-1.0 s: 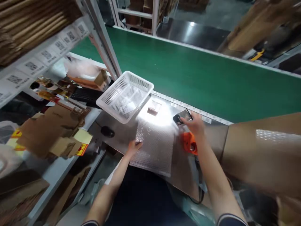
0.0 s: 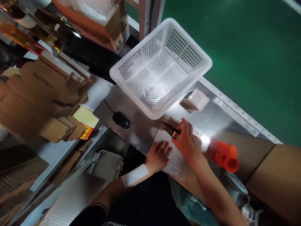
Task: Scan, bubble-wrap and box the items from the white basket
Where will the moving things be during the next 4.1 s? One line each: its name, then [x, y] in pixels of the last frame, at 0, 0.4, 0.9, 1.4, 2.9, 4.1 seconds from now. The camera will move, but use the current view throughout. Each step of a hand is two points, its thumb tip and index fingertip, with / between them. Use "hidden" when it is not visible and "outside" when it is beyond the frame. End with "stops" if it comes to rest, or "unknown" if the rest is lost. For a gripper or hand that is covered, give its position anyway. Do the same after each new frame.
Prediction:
bubble wrap sheet: [175, 151] [175, 150] [175, 153] [180, 156] [188, 154] [188, 154]
black utility knife: [171, 128] [162, 135] [174, 132] [173, 131] [169, 129] [155, 175]
left hand: [169, 160]/[171, 148] [169, 160]/[172, 148] [169, 160]/[172, 148] [168, 160]/[171, 149] [174, 135]/[186, 127] [176, 133]/[184, 126]
right hand: [176, 135]/[180, 116] [176, 139]/[163, 127] [174, 137]/[181, 119] [174, 137]/[177, 121] [167, 139]/[170, 129] [151, 190]/[153, 175]

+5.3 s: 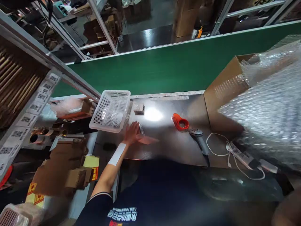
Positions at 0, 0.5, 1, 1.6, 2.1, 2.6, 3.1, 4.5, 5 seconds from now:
bubble wrap sheet: [145, 137] [142, 150] [142, 150] [142, 150] [142, 150] [142, 150] [142, 150] [142, 150] [141, 147]
black utility knife: hidden hidden [158, 142] [144, 137] [148, 146] [146, 143] [148, 149] hidden hidden
left hand: [141, 137]/[139, 125] [143, 155]/[141, 147] [143, 147]/[143, 140] [144, 148]/[145, 140] [144, 148]/[144, 139] [143, 148]/[145, 139] [143, 148]/[145, 139] [140, 145]/[140, 138] [138, 147]/[137, 147]

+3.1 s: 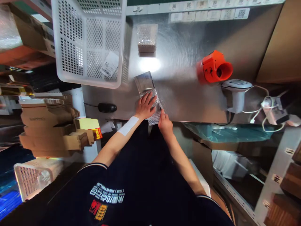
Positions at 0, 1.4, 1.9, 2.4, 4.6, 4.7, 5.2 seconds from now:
small dark product box: [144, 83] [144, 83] [144, 83] [144, 83] [154, 82] [154, 81] [151, 80]
bubble wrap sheet: [152, 110] [152, 110] [152, 108] hidden [148, 122] [149, 115] [150, 103]
black utility knife: [161, 109] hidden hidden hidden [196, 106] stops
left hand: [155, 107]/[155, 97] [151, 105]/[150, 96] [148, 107]/[147, 107] unknown

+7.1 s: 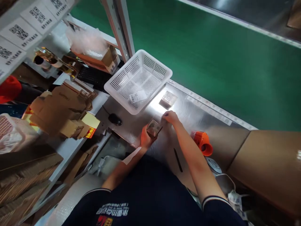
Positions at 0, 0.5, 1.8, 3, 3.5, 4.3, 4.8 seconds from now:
small dark product box: [156, 126] [154, 127] [156, 124] [152, 128] [151, 129] [158, 124] [149, 133]
bubble wrap sheet: [158, 123] [151, 131] [153, 127] [149, 131] [149, 131] [153, 130] [147, 138]
right hand: [163, 118]/[162, 118] [158, 126]/[156, 123] [153, 128]/[152, 122] [152, 127]/[156, 121] [148, 132]/[154, 126] [156, 126]/[160, 122] [148, 142]/[146, 138]

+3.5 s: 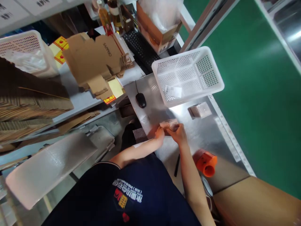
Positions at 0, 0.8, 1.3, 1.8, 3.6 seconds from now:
small dark product box: [169, 127] [179, 126] [167, 131] [167, 132] [168, 125]
bubble wrap sheet: [166, 127] [170, 129] [162, 133] [162, 135] [169, 126]
left hand: [162, 128]/[163, 128] [155, 140]/[160, 135] [149, 133]/[144, 139] [149, 134]/[146, 138] [163, 124]/[172, 122]
right hand: [166, 129]/[175, 127] [175, 127]/[182, 126] [163, 137]/[161, 133] [163, 137]/[159, 133] [203, 165]/[206, 163]

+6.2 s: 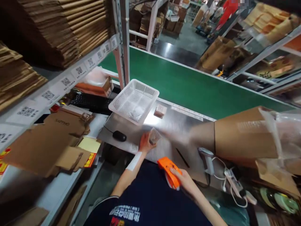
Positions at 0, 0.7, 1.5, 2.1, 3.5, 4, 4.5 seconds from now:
small dark product box: [154, 136] [155, 138] [164, 154] [164, 152] [158, 152] [159, 155] [162, 152]
bubble wrap sheet: [154, 136] [155, 138] [165, 154] [164, 152] [159, 151] [160, 154] [163, 152]
orange tape dispenser: [170, 172] [170, 152] [176, 181] [169, 173] [168, 175] [168, 184] [165, 171]
left hand: [154, 145]/[153, 134] [151, 139]/[151, 135] [167, 146]/[165, 156] [163, 155]/[162, 155] [153, 166]/[162, 158] [152, 165]/[163, 163] [161, 157]/[165, 153]
right hand: [170, 163]/[169, 172] [169, 157]/[168, 159] [181, 193]/[181, 197] [170, 180]/[169, 184] [170, 179]/[166, 183] [168, 185]/[168, 193] [167, 175]/[162, 178]

